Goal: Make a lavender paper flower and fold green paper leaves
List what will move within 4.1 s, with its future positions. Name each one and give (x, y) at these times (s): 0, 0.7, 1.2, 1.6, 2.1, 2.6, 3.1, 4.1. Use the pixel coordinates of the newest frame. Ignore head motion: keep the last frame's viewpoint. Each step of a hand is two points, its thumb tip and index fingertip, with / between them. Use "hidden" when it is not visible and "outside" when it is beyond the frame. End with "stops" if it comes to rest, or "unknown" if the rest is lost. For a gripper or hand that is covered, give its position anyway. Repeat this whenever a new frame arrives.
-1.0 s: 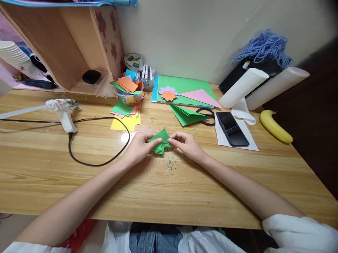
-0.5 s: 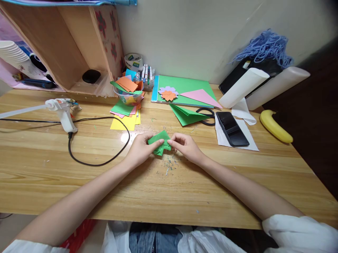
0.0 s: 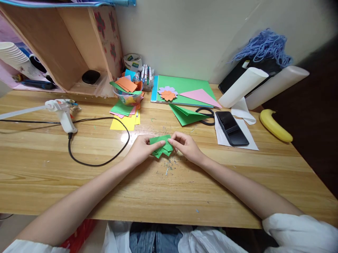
left hand: (167, 142)/(165, 147) (167, 146)/(160, 151) (168, 145)/(165, 150) (166, 150)/(163, 147) (165, 150)/(166, 141) (165, 144)/(160, 133) (165, 145)/(161, 134) (164, 155)/(166, 149)
right hand: (169, 140)/(173, 146) (169, 141)/(173, 146) (166, 147)/(169, 152) (166, 148)/(168, 156) (169, 143)/(168, 157) (165, 150)/(166, 155) (165, 151)/(164, 152) (168, 142)/(168, 145)

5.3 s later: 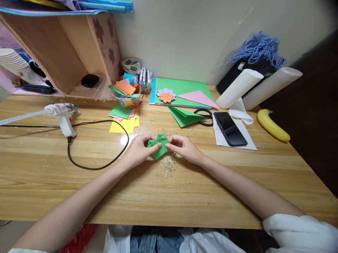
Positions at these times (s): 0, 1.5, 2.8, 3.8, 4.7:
small green origami paper piece: (158, 146) (162, 151) (162, 153) (160, 150) (162, 156)
left hand: (162, 145)/(159, 147) (165, 153)/(165, 139) (164, 155)/(166, 139) (162, 151)/(164, 136) (167, 154)/(169, 140)
right hand: (166, 146)/(169, 148) (166, 150)/(167, 153) (166, 152)/(168, 153) (168, 148)/(173, 155) (167, 153)/(177, 159)

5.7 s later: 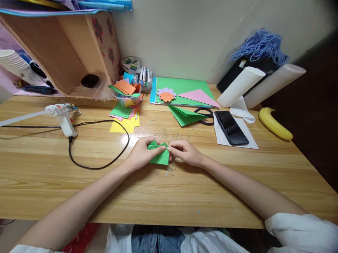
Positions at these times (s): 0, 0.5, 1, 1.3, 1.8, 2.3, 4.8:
small green origami paper piece: (160, 153) (161, 157) (163, 159) (162, 150) (163, 154) (167, 159) (164, 144)
left hand: (166, 148)/(162, 149) (166, 148)/(162, 151) (165, 148)/(161, 151) (162, 140)/(158, 144) (163, 144)/(161, 147) (166, 149)/(164, 153) unknown
right hand: (167, 151)/(171, 158) (168, 149)/(172, 156) (168, 148)/(173, 155) (169, 144)/(172, 152) (169, 147)/(176, 156) (167, 148)/(170, 148) (170, 138)/(175, 146)

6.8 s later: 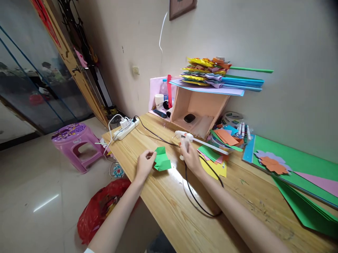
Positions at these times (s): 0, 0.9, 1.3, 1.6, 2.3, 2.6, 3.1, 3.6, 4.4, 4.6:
small green origami paper piece: (162, 160) (164, 169) (164, 170) (164, 171) (164, 170) (163, 170) (162, 167) (208, 190) (240, 183) (239, 185)
white hot glue gun: (185, 141) (188, 165) (187, 166) (188, 166) (188, 166) (188, 165) (190, 161) (186, 143) (190, 143) (190, 143)
left hand: (157, 152)/(156, 155) (161, 160)/(160, 162) (161, 160)/(160, 162) (161, 160)/(160, 162) (161, 160)/(159, 162) (160, 160)/(159, 162) (159, 157)/(156, 160) (205, 175)/(203, 175) (236, 171)/(233, 171) (238, 173)/(233, 173)
right hand: (181, 146)/(179, 147) (187, 174)/(187, 180) (187, 174)/(188, 181) (186, 175)/(189, 181) (186, 174)/(189, 180) (188, 172)/(190, 179) (188, 168)/(189, 174) (183, 149)/(186, 149) (251, 194)/(247, 206) (249, 198)/(244, 206)

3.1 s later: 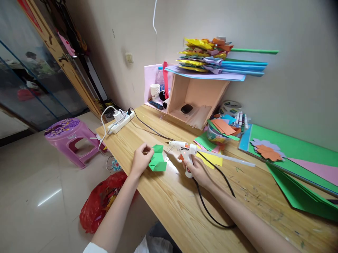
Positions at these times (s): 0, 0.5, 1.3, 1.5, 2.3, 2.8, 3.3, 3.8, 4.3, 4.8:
small green origami paper piece: (157, 159) (204, 180) (235, 172) (235, 173) (236, 181) (237, 183) (236, 180) (238, 180) stops
white hot glue gun: (186, 152) (182, 134) (186, 134) stops
left hand: (154, 149)/(152, 152) (200, 165)/(198, 165) (232, 160)/(229, 160) (234, 162)/(228, 162) (240, 177)/(236, 171) (239, 177)/(238, 172) (236, 175)/(234, 168) (238, 175)/(235, 168) (239, 176)/(236, 168) (240, 176)/(236, 167)
right hand: (184, 159)/(185, 165) (179, 140)/(182, 140) (246, 182)/(241, 193) (243, 185)/(239, 193) (250, 181)/(248, 183) (248, 181)/(248, 188) (252, 182)/(256, 184) (253, 182)/(253, 182) stops

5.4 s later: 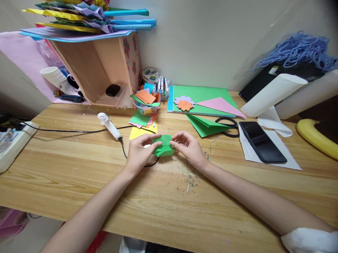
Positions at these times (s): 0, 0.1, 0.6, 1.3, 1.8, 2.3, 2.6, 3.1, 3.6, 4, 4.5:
right hand: (171, 143)/(174, 140) (171, 142)/(174, 140) (172, 139)/(173, 141) (175, 137)/(173, 138) (174, 138)/(173, 139) (174, 138)/(173, 140) (172, 140)/(174, 140) (171, 141)/(174, 141) (172, 141)/(175, 140) (168, 148)/(170, 148) (169, 147)/(170, 150)

